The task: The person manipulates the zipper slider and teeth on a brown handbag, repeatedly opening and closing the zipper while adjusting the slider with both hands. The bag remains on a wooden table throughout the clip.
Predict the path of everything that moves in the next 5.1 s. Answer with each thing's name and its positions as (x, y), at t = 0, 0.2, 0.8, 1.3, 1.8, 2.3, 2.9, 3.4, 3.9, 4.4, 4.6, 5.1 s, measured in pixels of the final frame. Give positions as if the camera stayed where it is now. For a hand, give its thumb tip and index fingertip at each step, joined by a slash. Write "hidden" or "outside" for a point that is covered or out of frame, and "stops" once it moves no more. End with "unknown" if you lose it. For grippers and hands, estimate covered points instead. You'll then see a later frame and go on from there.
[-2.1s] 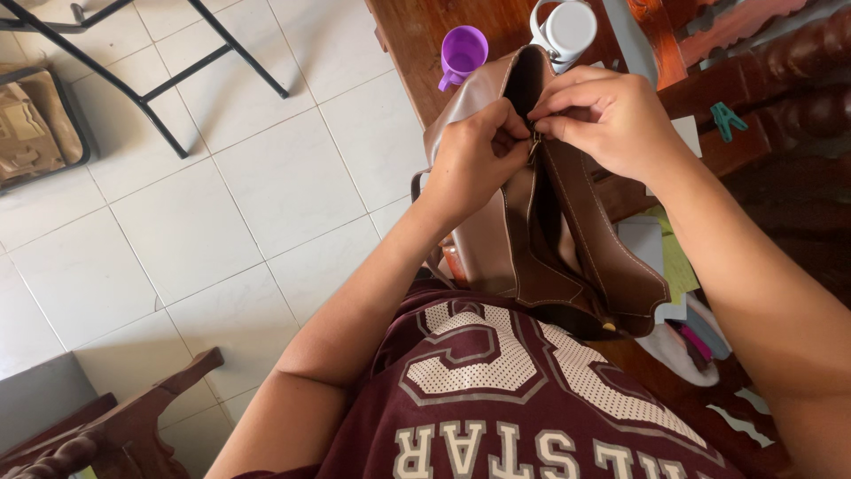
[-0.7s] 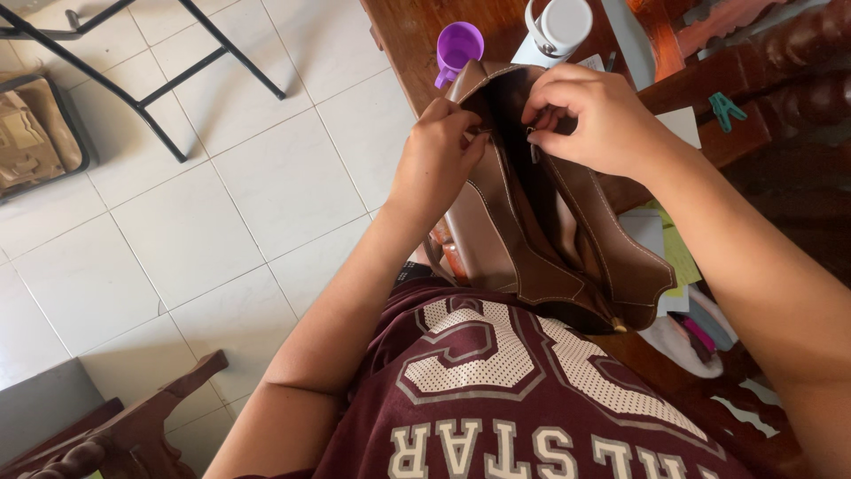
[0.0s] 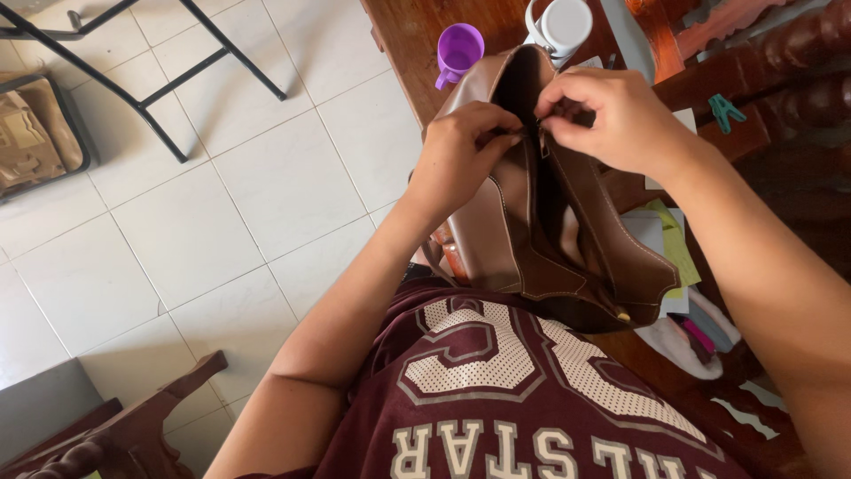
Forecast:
left hand: (516, 141)/(518, 121) (517, 137)/(520, 117) (524, 142)/(519, 125) (532, 138)/(540, 123) (560, 154)/(571, 136) (560, 157)/(563, 140) (561, 161)/(563, 141) (555, 160)/(557, 138) (553, 159)/(556, 135) (546, 158)/(542, 135) (541, 159)/(537, 138) (536, 158)/(532, 142)
right hand: (547, 127)/(544, 111) (556, 122)/(552, 110) (556, 128)/(546, 112) (571, 133)/(564, 118) (606, 144)/(613, 139) (602, 135)/(611, 120) (598, 136)/(610, 127) (587, 138)/(599, 135) (578, 141)/(585, 131) (568, 141)/(569, 139) (566, 140)/(565, 144) (560, 139)/(555, 134)

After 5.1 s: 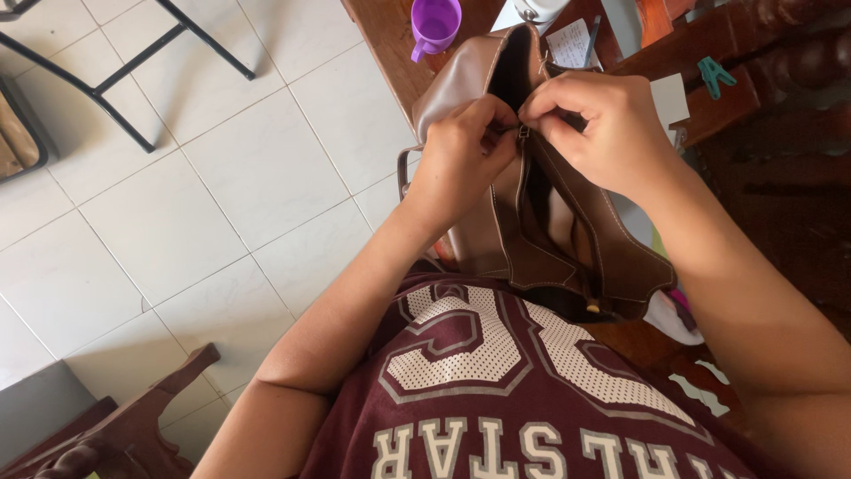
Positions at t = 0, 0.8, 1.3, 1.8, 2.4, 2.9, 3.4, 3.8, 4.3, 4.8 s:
left hand: (513, 136)/(509, 119) (504, 133)/(519, 125) (497, 144)/(512, 137) (487, 99)/(481, 89) (504, 113)/(520, 77) (504, 101)/(510, 83) (518, 109)/(524, 91) (520, 104)/(523, 87) (526, 103)/(511, 50) (529, 96)/(511, 59)
right hand: (538, 115)/(533, 110) (541, 114)/(533, 105) (539, 126)/(528, 117) (544, 134)/(540, 127) (556, 94)/(555, 84) (560, 92)/(563, 81) (563, 80)/(570, 66) (558, 82)/(566, 68) (560, 74)/(564, 64) (563, 69)/(562, 59)

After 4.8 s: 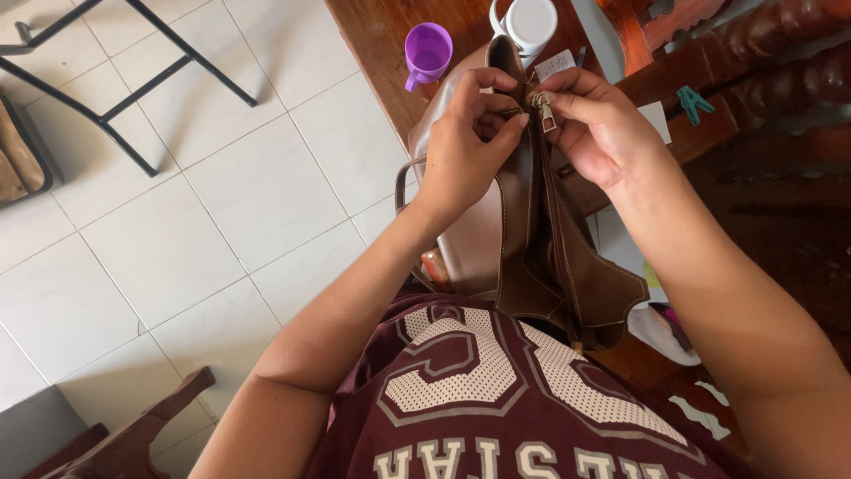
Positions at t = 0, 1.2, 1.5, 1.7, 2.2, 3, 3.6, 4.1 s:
left hand: (524, 120)/(507, 86) (522, 126)/(502, 98) (523, 127)/(506, 100) (521, 129)/(509, 104) (521, 127)/(509, 110) (512, 125)/(507, 117) (495, 125)/(496, 118) (511, 124)/(503, 100)
right hand: (555, 95)/(554, 86) (538, 103)/(537, 96) (540, 105)/(538, 96) (542, 107)/(536, 102) (539, 108)/(532, 104) (528, 108)/(517, 104) (525, 113)/(521, 111) (536, 107)/(529, 102)

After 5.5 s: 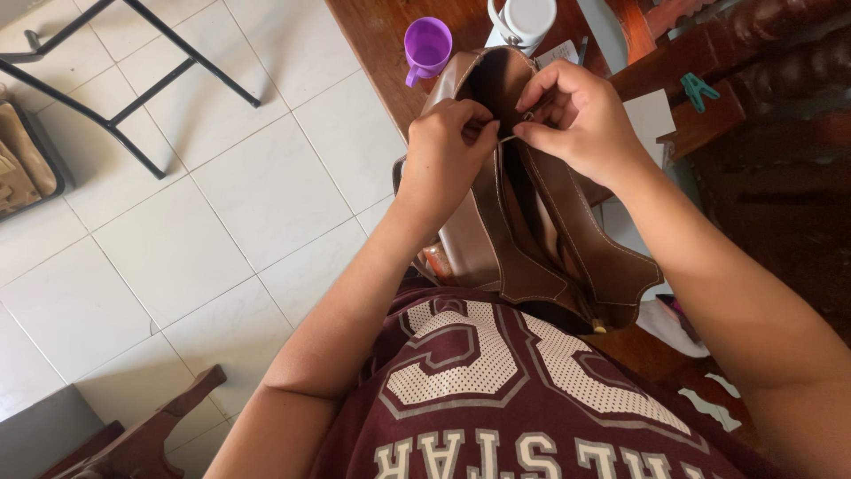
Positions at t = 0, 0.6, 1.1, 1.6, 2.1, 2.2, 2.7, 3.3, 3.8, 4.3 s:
left hand: (493, 129)/(488, 116) (479, 137)/(489, 121) (487, 128)/(488, 120) (505, 130)/(503, 116) (506, 124)/(506, 109) (505, 123)/(506, 108) (505, 127)/(495, 94) (508, 128)/(501, 105) (509, 133)/(508, 126) (508, 135)/(518, 125)
right hand: (517, 135)/(527, 107) (534, 120)/(516, 109) (532, 108)/(522, 102) (538, 110)/(528, 94) (535, 104)/(526, 90) (531, 105)/(522, 89) (526, 107)/(516, 94) (528, 107)/(513, 99) (531, 117)/(521, 113) (531, 114)/(523, 87)

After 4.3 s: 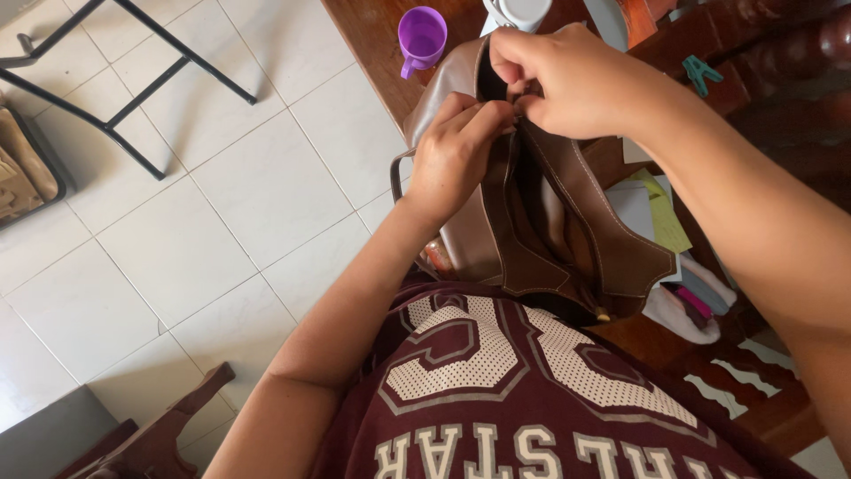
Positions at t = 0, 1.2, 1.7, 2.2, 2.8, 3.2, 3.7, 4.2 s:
left hand: (501, 126)/(511, 115) (488, 124)/(481, 102) (475, 124)/(473, 113) (482, 119)/(483, 104) (494, 121)/(485, 97) (495, 119)/(480, 93) (496, 119)/(477, 99) (496, 117)/(475, 101)
right hand: (524, 103)/(514, 75) (516, 103)/(523, 79) (520, 97)/(544, 72) (517, 94)/(545, 73) (518, 90)/(552, 71) (515, 91)/(548, 70) stops

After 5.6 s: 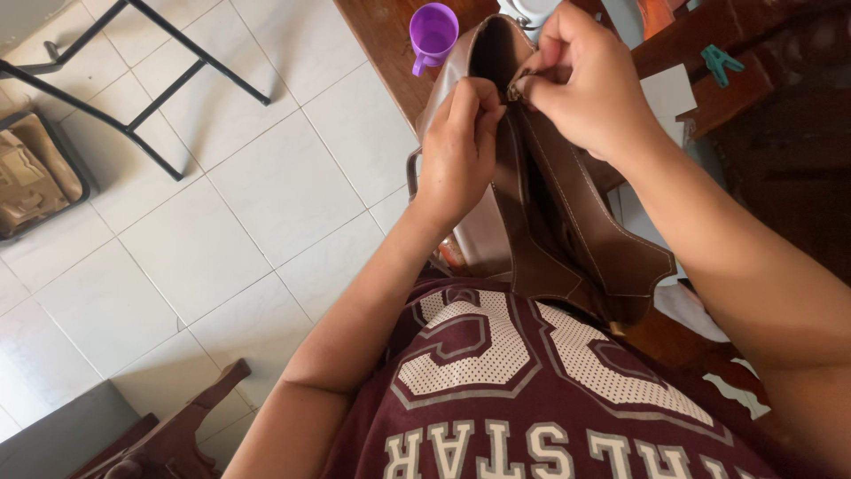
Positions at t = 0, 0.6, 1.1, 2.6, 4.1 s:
left hand: (492, 110)/(489, 99) (506, 112)/(484, 94) (503, 113)/(484, 98) (499, 121)/(500, 120) (497, 115)/(493, 99)
right hand: (525, 79)/(550, 60) (520, 79)/(549, 61) (517, 81)/(548, 61) (521, 102)/(519, 89) (531, 84)/(550, 60)

